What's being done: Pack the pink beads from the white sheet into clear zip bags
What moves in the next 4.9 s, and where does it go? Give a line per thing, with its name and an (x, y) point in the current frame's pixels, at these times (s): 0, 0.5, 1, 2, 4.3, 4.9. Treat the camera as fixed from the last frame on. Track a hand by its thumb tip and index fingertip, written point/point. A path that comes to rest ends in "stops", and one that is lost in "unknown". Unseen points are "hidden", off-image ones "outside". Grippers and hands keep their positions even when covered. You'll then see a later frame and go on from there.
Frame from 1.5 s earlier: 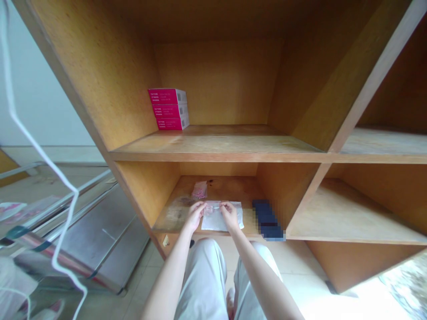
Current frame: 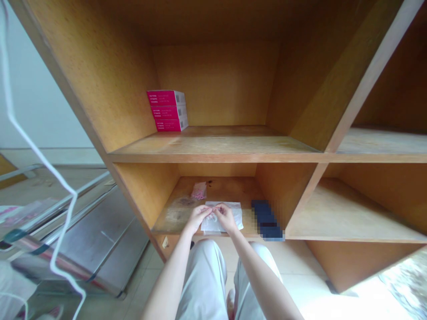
clear zip bag: (212, 213) (212, 212) (212, 211) hidden (239, 192) (239, 195)
left hand: (212, 210)/(213, 211) (210, 209)/(211, 210) (209, 207)/(213, 208) (204, 212)/(208, 205) stops

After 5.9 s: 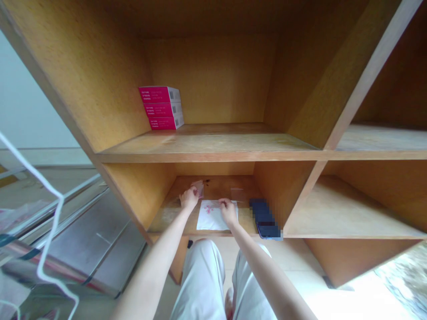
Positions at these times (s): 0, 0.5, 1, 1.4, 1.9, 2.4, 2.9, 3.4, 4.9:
clear zip bag with pink beads: (197, 188) (197, 188) (194, 185) (194, 199) (194, 207) stops
left hand: (199, 191)/(197, 193) (196, 190)/(196, 189) (185, 183)/(184, 182) (184, 196)/(184, 196) (185, 202)/(186, 203) (188, 205)/(185, 204) (193, 208)/(195, 212) (192, 207)/(195, 210) (191, 207)/(190, 203)
right hand: (223, 205)/(218, 202) (224, 204)/(218, 202) (223, 204)/(218, 202) (223, 205)/(218, 202) (223, 202)/(218, 199) (205, 207)/(204, 214) (199, 208)/(196, 214) (197, 209)/(194, 213) (203, 203)/(196, 204)

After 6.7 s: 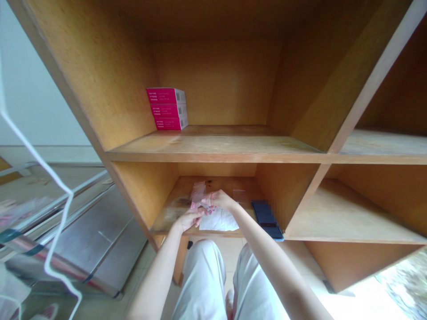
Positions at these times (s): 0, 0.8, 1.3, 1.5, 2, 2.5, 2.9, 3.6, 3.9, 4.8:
left hand: (204, 213)/(207, 209) (200, 211)/(200, 199) (196, 208)/(195, 199) (195, 208)/(194, 200) (195, 208)/(194, 200) (196, 208)/(195, 200) (204, 209)/(203, 201) (208, 209)/(206, 201) (211, 210)/(209, 198) (215, 213)/(214, 198)
right hand: (203, 202)/(205, 207) (202, 209)/(199, 205) (206, 203)/(202, 204) (211, 196)/(209, 196) (223, 195)/(215, 192) (222, 197)/(214, 193) stops

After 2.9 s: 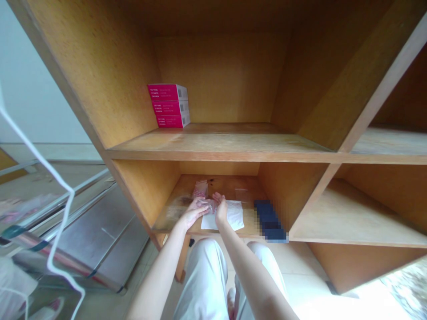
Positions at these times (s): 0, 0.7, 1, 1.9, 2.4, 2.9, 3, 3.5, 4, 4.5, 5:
clear zip bag with pink beads: (206, 206) (208, 205) (208, 204) (211, 204) (210, 204) (197, 202) (197, 202) (197, 203) (196, 202) (198, 201) (204, 196)
left hand: (206, 208)/(205, 200) (210, 208)/(208, 200) (213, 209)/(211, 197) (218, 212)/(217, 197) (214, 209)/(212, 195) (202, 205)/(200, 197) (202, 206)/(201, 197) (203, 207)/(202, 197) (203, 206)/(202, 197) (203, 208)/(202, 197) (200, 206)/(202, 196)
right hand: (224, 196)/(215, 193) (223, 197)/(215, 195) (224, 197)/(216, 195) (224, 197)/(217, 195) (225, 197)/(217, 194) (225, 197)/(217, 195) (225, 197)/(217, 195) (227, 194)/(220, 192) (228, 194)/(223, 193) (209, 203)/(208, 202) (216, 200)/(215, 198)

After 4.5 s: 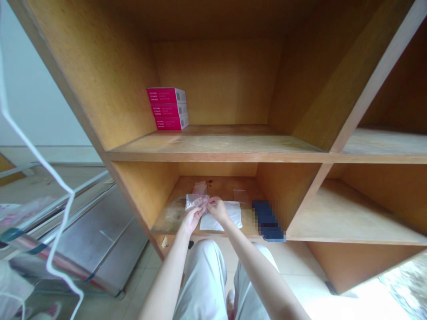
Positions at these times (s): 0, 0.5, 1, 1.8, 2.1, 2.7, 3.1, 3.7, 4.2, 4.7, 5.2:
clear zip bag with pink beads: (196, 202) (202, 196) (208, 197) (211, 209) (212, 211) (214, 212) stops
left hand: (202, 209)/(201, 198) (198, 207)/(201, 197) (198, 203)/(203, 200) (205, 205)/(205, 205) (207, 206)/(207, 206) (209, 208)/(209, 209) (211, 210)/(212, 210) (211, 211)/(212, 211) (212, 212)/(214, 212) stops
right hand: (208, 204)/(206, 203) (215, 201)/(214, 199) (220, 197)/(218, 196) (221, 205)/(220, 208) (222, 205)/(221, 209) (223, 204)/(222, 210) (222, 205)/(221, 211) (219, 208)/(218, 211) (217, 210)/(216, 212) stops

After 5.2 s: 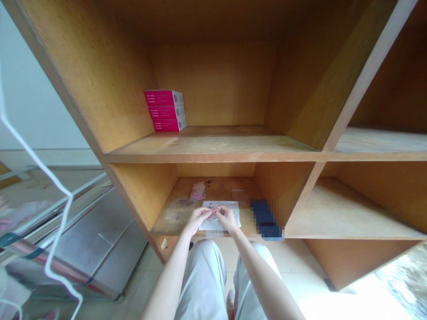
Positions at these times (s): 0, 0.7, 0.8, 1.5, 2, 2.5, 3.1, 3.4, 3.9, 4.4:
clear zip bag with pink beads: (213, 212) (212, 211) (212, 211) (212, 207) (218, 196) (238, 193) stops
left hand: (212, 213)/(214, 213) (210, 210)/(212, 209) (209, 209)/(213, 208) (204, 205)/(205, 198) (205, 206)/(208, 202) (205, 206)/(207, 203) (205, 206)/(208, 203) (205, 206)/(207, 203) (203, 206)/(206, 203) (204, 207)/(204, 205)
right hand: (215, 211)/(213, 212) (217, 208)/(216, 213) (219, 206)/(215, 212) (221, 207)/(217, 208) (227, 200)/(224, 196) (240, 196)/(237, 194) (240, 198)/(236, 192) (239, 198)/(237, 191) (229, 197)/(227, 193) (222, 204)/(219, 199)

